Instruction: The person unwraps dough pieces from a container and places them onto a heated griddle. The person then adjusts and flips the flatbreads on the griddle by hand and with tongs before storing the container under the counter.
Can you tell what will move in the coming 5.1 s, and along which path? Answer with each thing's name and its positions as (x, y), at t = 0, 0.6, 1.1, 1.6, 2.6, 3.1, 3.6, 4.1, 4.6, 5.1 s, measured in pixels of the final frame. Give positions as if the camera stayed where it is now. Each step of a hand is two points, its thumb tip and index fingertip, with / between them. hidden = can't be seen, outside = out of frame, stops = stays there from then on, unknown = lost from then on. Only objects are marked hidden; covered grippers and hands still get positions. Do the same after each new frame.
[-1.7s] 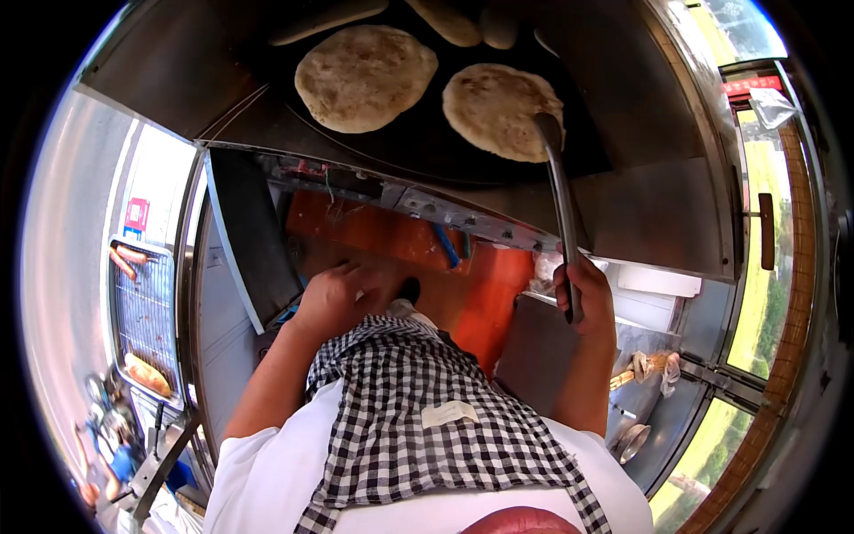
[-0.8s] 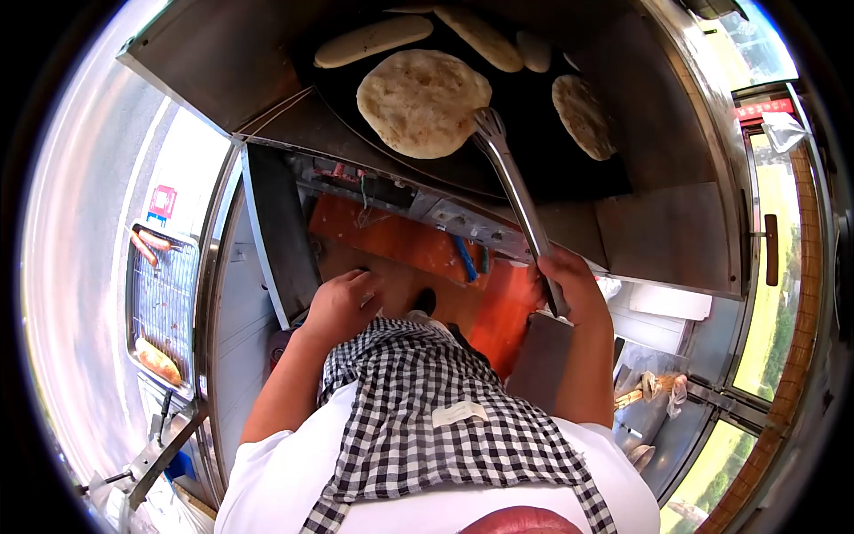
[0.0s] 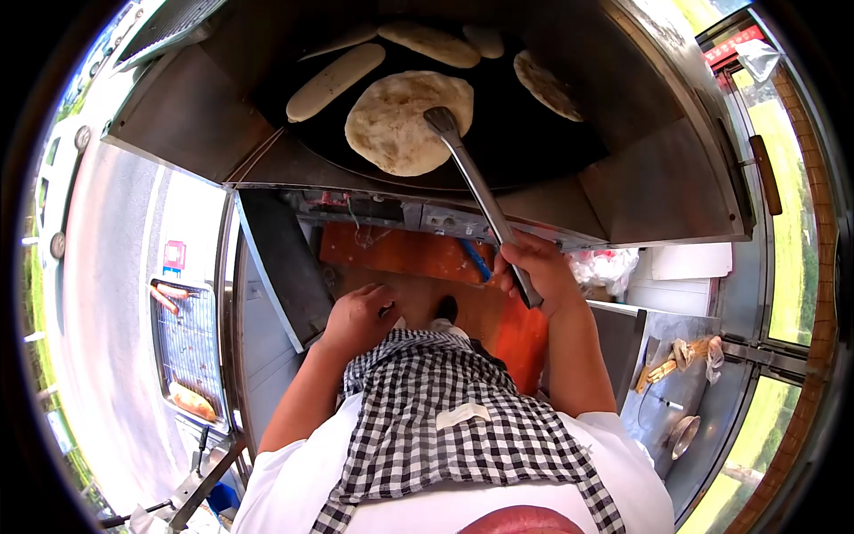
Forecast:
metal tongs: (483, 200) (535, 230) (571, 258) (500, 213) (472, 218) (478, 217) (491, 195) (485, 149) (496, 171) (508, 229)
round browned flatbread: (408, 123) (535, 127) (522, 95) stops
left hand: (398, 310)/(393, 302) (411, 312)/(407, 294) (399, 312)/(396, 294) (379, 304)/(375, 287) (342, 282)/(335, 267) (342, 288)/(334, 275) (340, 292)/(335, 279) (335, 304)/(328, 293) (333, 306)/(326, 295) (355, 291)/(349, 280)
right hand: (506, 246)/(494, 244) (531, 267)/(523, 273) (555, 301)/(544, 302) (508, 280)/(501, 261) (488, 288)/(481, 287) (491, 287)/(482, 287) (500, 246)/(489, 244) (492, 177)/(481, 181) (505, 208)/(494, 203) (524, 288)/(514, 283)

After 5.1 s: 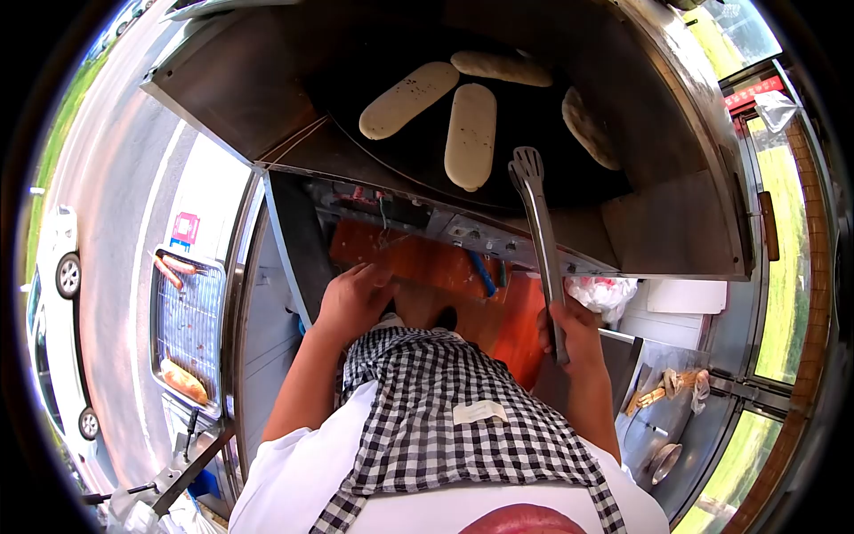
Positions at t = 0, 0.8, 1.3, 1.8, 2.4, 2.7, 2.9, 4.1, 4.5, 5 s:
metal tongs: (543, 248) (534, 274) (557, 277) (564, 268) (573, 259) (569, 263) (566, 262) (628, 387) (638, 440) (651, 406)
left hand: (390, 289)/(387, 277) (409, 281)/(404, 268) (415, 280)/(412, 267) (424, 283)/(425, 266) (449, 299)/(446, 286) (450, 316)/(447, 304) (445, 318)/(443, 306) (455, 345)/(461, 335) (544, 399)/(549, 387) (574, 417)/(577, 407)
right hand: (553, 304)/(542, 299) (543, 329)/(532, 324) (558, 327)/(548, 333) (564, 325)/(555, 326) (576, 319)/(566, 318) (575, 323)/(564, 322) (570, 324)/(560, 322) (583, 430)/(599, 410) (626, 442)/(620, 446) (643, 407)/(645, 422)

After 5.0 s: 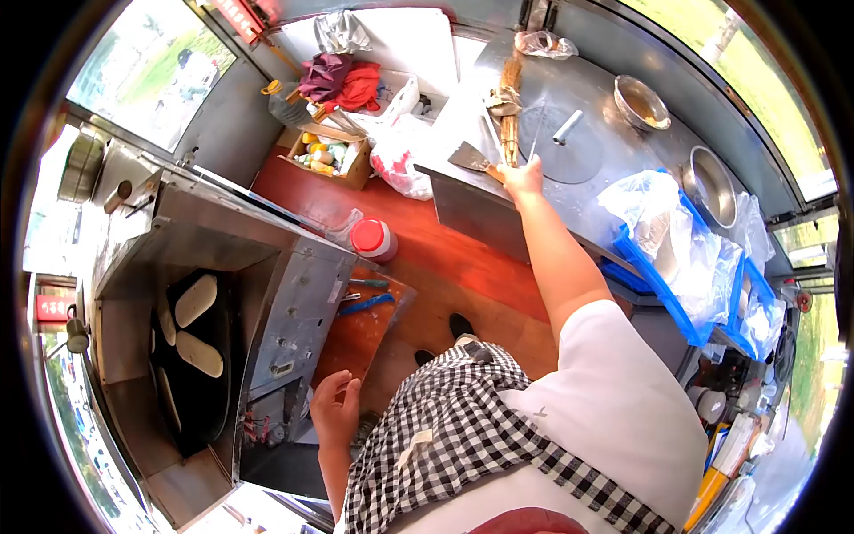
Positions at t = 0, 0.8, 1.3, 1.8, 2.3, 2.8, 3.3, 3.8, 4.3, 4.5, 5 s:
thin translucent plastic wrap: (681, 251) (681, 251) (681, 251) (681, 251) (686, 242) (699, 262) (705, 266) (702, 258) (711, 253) (711, 248) (708, 256)
left hand: (355, 382)/(346, 376) (426, 349)/(423, 341) (602, 265)/(600, 256) (656, 219)/(655, 205) (666, 234)/(669, 224) (681, 255)/(683, 245) (681, 248)/(681, 230) (684, 209)/(678, 206) (693, 212)/(692, 211) (696, 211)/(694, 208) (705, 232)/(703, 228)
right hand: (499, 167)/(535, 157) (643, 312)/(657, 308) (709, 332)/(714, 338) (712, 321)/(717, 324) (683, 266)/(688, 263) (708, 274)/(707, 273) (716, 273)/(725, 265) (710, 258)/(713, 254) (711, 261)/(714, 256) (707, 256)/(708, 252) (710, 231)/(703, 232)

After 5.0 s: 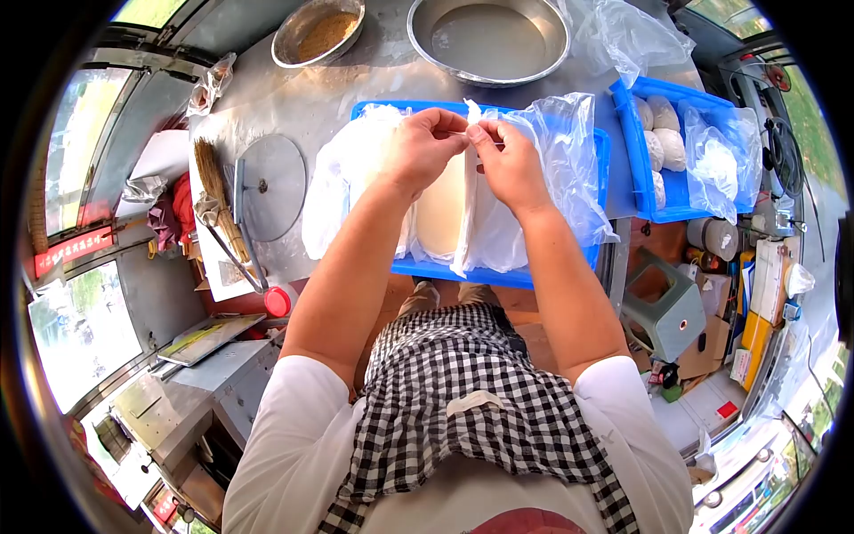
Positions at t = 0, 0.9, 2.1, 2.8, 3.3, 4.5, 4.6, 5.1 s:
oval raw dough piece: (444, 194) (449, 194) (450, 193) (450, 187) (443, 185) (425, 259) (342, 336) (232, 454)
thin translucent plastic wrap: (480, 187) (487, 186) (490, 189) (493, 186) (488, 190) (450, 182) stops
left hand: (469, 135)/(466, 128) (485, 134)/(478, 126) (479, 116)/(476, 123) (444, 121)/(445, 128) (401, 127)/(412, 136) (319, 249)/(401, 241) (266, 308)/(317, 289) (226, 468)/(223, 451)
right hand: (472, 129)/(476, 132) (499, 121)/(492, 134) (486, 126)/(491, 123) (516, 134)/(520, 140) (521, 132)/(533, 122) (401, 311)/(373, 277) (343, 386)/(300, 375) (267, 458)/(245, 449)

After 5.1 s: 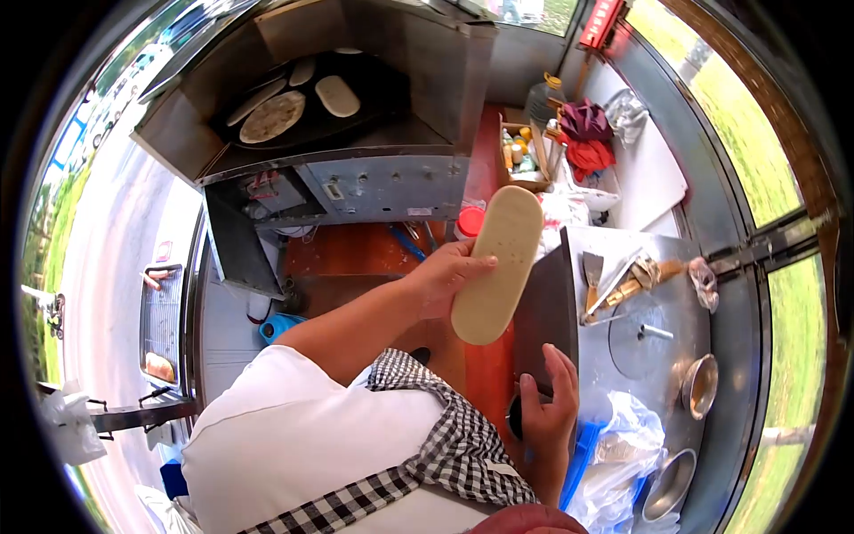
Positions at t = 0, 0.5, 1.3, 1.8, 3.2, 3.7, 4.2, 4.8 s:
oval raw dough piece: (498, 264) (364, 205) (293, 151) (269, 138) (307, 145) (350, 77) (359, 55) (359, 63)
left hand: (500, 262)/(508, 252) (348, 193)/(353, 186) (263, 135)/(274, 131) (249, 122)/(260, 119) (256, 125)/(267, 121) (245, 158)/(256, 153) (237, 179)/(248, 178) (235, 186)/(244, 185)
right hand: (529, 379)/(547, 350) (434, 257)/(433, 238) (279, 153)/(283, 154) (287, 132)/(290, 135) (285, 142)/(289, 142) (312, 77)/(315, 79) (333, 53)/(332, 54) (317, 67)/(326, 66)

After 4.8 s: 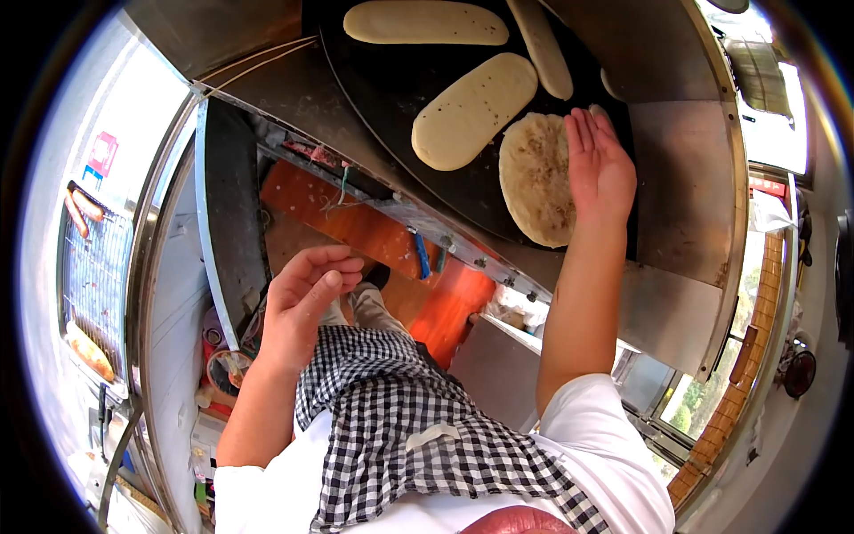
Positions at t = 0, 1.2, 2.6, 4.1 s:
oval raw dough piece: (602, 123) (617, 133) stops
left hand: (335, 274)/(345, 252) (349, 332)/(351, 318) (363, 439)/(366, 421) (373, 140)/(372, 104)
right hand: (601, 127)/(595, 114) (412, 348)/(394, 339) (442, 482)/(437, 468) (491, 413)/(488, 401)

